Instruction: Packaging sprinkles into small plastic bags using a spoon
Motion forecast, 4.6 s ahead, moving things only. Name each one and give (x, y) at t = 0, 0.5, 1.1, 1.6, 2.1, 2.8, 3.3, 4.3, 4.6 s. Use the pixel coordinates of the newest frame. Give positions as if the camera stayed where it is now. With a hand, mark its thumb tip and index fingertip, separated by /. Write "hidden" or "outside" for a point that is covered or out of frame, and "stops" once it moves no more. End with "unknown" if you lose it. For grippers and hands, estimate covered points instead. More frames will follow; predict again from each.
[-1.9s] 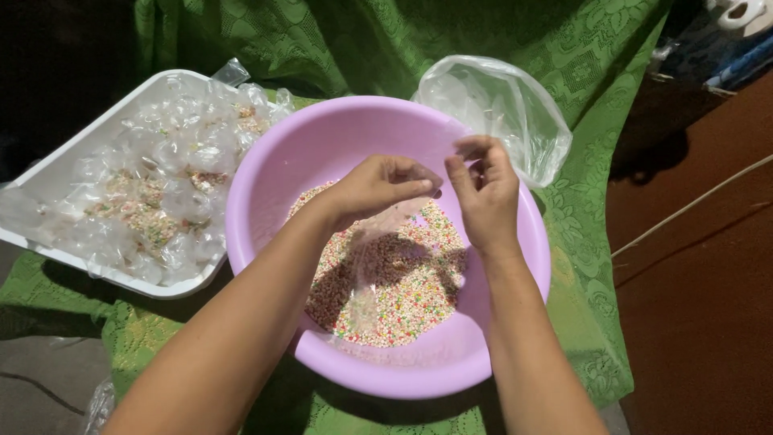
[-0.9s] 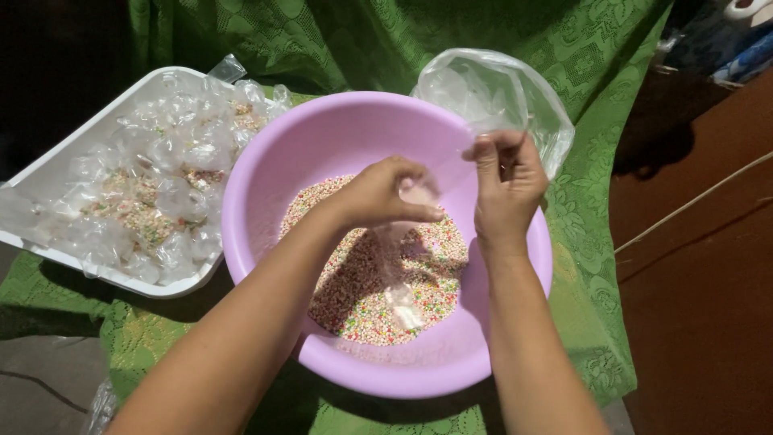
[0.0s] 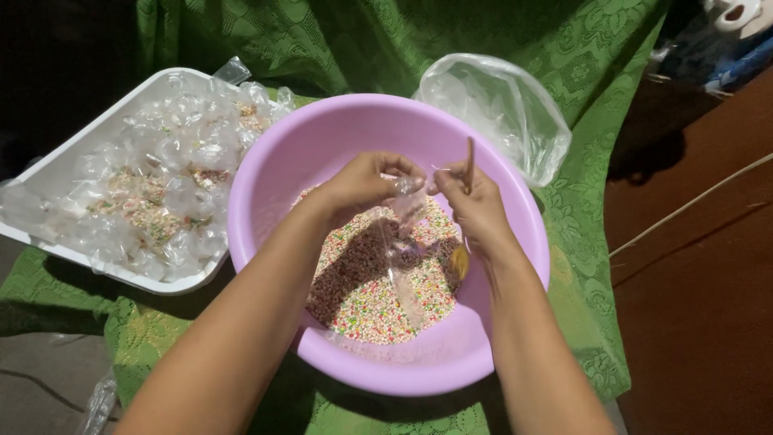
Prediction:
gold metal spoon: (466, 205) (415, 175) (414, 174) (444, 166) (436, 179) (411, 190) (394, 198) (459, 203) (450, 196)
small knotted sprinkle packet: (405, 186) (395, 179) (392, 181) (418, 189) (332, 130) hidden hidden hidden hidden
narrow clear plastic bag: (397, 256) (390, 257) (393, 262) (396, 261) (387, 252) (400, 233) (402, 232) (384, 162) (383, 187)
left hand: (419, 186)/(421, 176) (405, 176)/(408, 172) (402, 181)/(410, 178) (423, 204)/(420, 207) (360, 120)/(344, 131) (388, 190)/(352, 195) (411, 172)/(399, 174) (391, 107)/(402, 116) (399, 123)/(401, 118)
right hand: (437, 174)/(441, 172) (398, 201)/(408, 196) (395, 198)/(399, 189) (427, 187)/(430, 185) (411, 195)/(418, 194) (399, 225)/(407, 222) (399, 220)/(398, 213) (475, 160)/(455, 164) (468, 167)/(453, 176)

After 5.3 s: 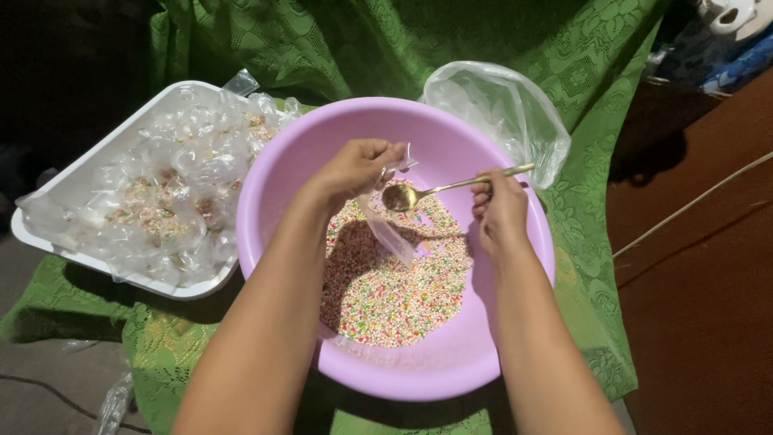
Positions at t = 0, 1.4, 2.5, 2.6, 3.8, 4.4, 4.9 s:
gold metal spoon: (454, 185) (499, 173) (453, 155) (452, 157) (447, 214) (457, 193) (491, 171)
narrow clear plastic bag: (380, 215) (386, 216) (403, 202) (403, 205) (366, 235) (385, 222) (366, 247)
left hand: (405, 144)/(403, 165) (420, 199)/(413, 180) (426, 182)/(422, 139) (429, 182)/(424, 139) (394, 113)/(413, 161) (384, 133)/(391, 197) (390, 150)/(383, 206)
right hand: (491, 173)/(479, 174) (540, 161)/(527, 163) (426, 164)/(434, 159) (430, 168)/(435, 164) (457, 174)/(440, 195) (494, 162)/(474, 173) (539, 153)/(513, 160)

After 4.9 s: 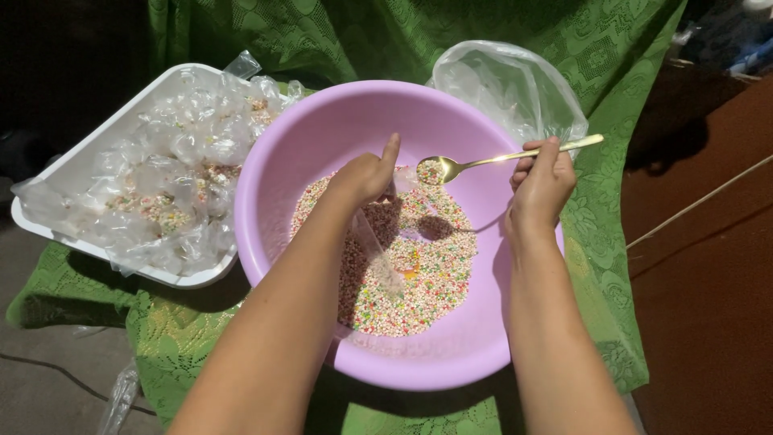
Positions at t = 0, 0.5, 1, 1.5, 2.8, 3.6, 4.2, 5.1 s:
gold metal spoon: (505, 157) (507, 152) (467, 187) (407, 241) stops
narrow clear plastic bag: (372, 236) (372, 236) (388, 212) (429, 194) (433, 200) (419, 150) (429, 149) (375, 98)
left hand: (398, 135)/(390, 194) (400, 136)/(397, 199) (406, 92)/(434, 144) (447, 99)/(460, 97) (458, 202)/(461, 191) (419, 127)/(416, 125) (426, 152)/(429, 127) (359, 65)/(352, 23)
right hand: (556, 139)/(527, 146) (549, 128)/(519, 141) (493, 153)/(476, 173) (467, 153)/(455, 161) (499, 121)/(502, 128) (431, 187)/(426, 186) (436, 152)/(467, 137) (423, 184)/(427, 184)

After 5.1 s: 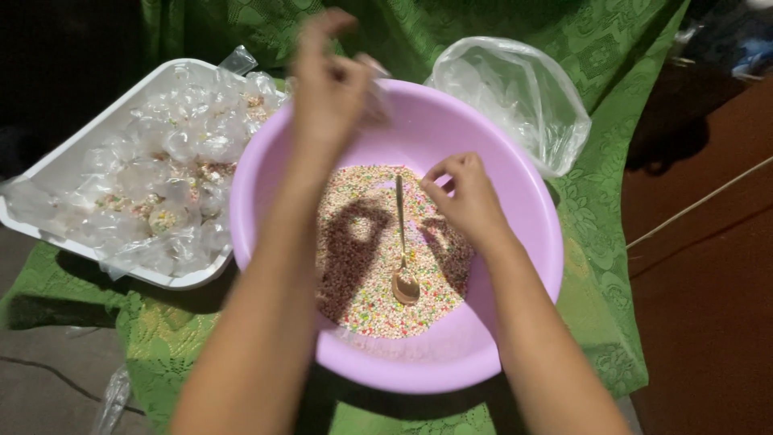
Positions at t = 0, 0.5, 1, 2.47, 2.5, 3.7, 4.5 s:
narrow clear plastic bag: (372, 94) (212, 142) hidden hidden hidden hidden hidden
narrow clear plastic bag: hidden hidden hidden hidden hidden (518, 91) (414, 153)
left hand: (356, 60)/(349, 16) (203, 145)/(204, 133) (229, 142)/(216, 116) (242, 139)/(228, 103) (232, 146)/(220, 104) (231, 220)/(217, 164) (393, 136)/(392, 129)
right hand: (421, 183)/(425, 183) (414, 197)/(417, 198) (416, 207)/(416, 211) (405, 238)/(409, 238) (406, 237)/(409, 238) (529, 90)/(525, 83) (456, 172)/(463, 155)

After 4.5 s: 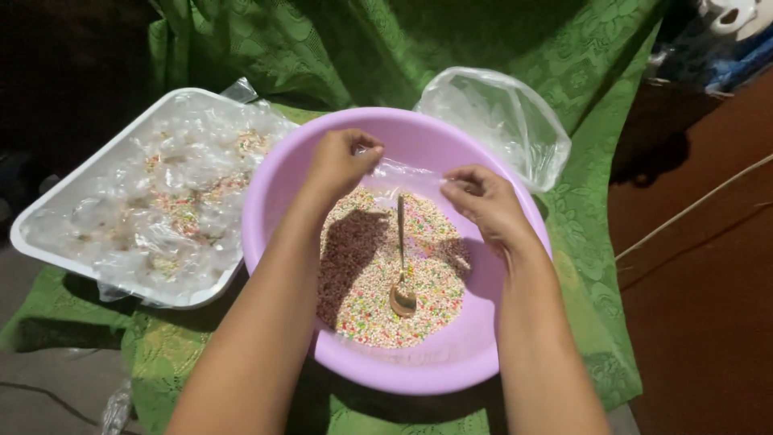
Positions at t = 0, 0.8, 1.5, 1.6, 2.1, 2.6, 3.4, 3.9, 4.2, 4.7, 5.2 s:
gold metal spoon: (401, 255) (402, 252) (456, 188) (435, 198) (456, 185) (490, 167) (499, 161) (505, 155) (503, 165) (459, 150) (487, 155)
narrow clear plastic bag: (405, 172) (375, 201) (371, 187) (361, 199) (371, 202) (369, 204) (366, 225) (380, 214) (392, 202) (411, 174) (377, 210)
left hand: (385, 156)/(383, 149) (412, 165)/(399, 165) (399, 159)/(393, 150) (401, 165)/(395, 159) (396, 137)/(392, 170) (398, 144)/(387, 182) (411, 190)/(403, 194) (414, 204)/(413, 195) (419, 193)/(423, 180) (421, 208)/(417, 198) (417, 161)/(422, 177)
right hand: (444, 188)/(450, 172) (399, 246)/(410, 226) (468, 180)/(457, 184) (443, 191)/(436, 196) (475, 173)/(464, 178) (518, 155)/(504, 159) (525, 148)/(502, 152) (530, 142)/(504, 148) (523, 144)/(502, 152) (443, 160)/(442, 161) (480, 145)/(461, 150)

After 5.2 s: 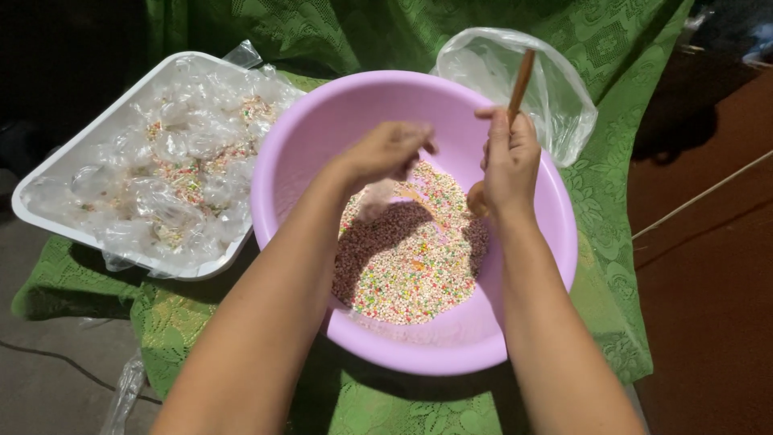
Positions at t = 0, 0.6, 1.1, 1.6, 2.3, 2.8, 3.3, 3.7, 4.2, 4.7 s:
gold metal spoon: (510, 123) (431, 184) (524, 135) (529, 129) (426, 199) (514, 139) (522, 136) (426, 231) stops
narrow clear plastic bag: (386, 184) (383, 154) (399, 152) (406, 154) (398, 149) (402, 150) (398, 141) (424, 103) (409, 164) (444, 130)
left hand: (430, 132)/(435, 150) (423, 128)/(406, 127) (409, 98)/(411, 158) (411, 109)/(411, 168) (398, 94)/(401, 168) (404, 98)/(403, 171) (393, 91)/(407, 149) (427, 75)/(443, 84) (456, 78)/(475, 62) (410, 157)/(405, 157)
right hand: (500, 113)/(480, 119) (442, 164)/(427, 179) (556, 122)/(527, 127) (552, 109)/(523, 119) (424, 179)/(417, 194) (537, 124)/(514, 131) (536, 117)/(508, 132) (445, 169)/(448, 192) (428, 142)/(424, 135) (499, 123)/(502, 114)

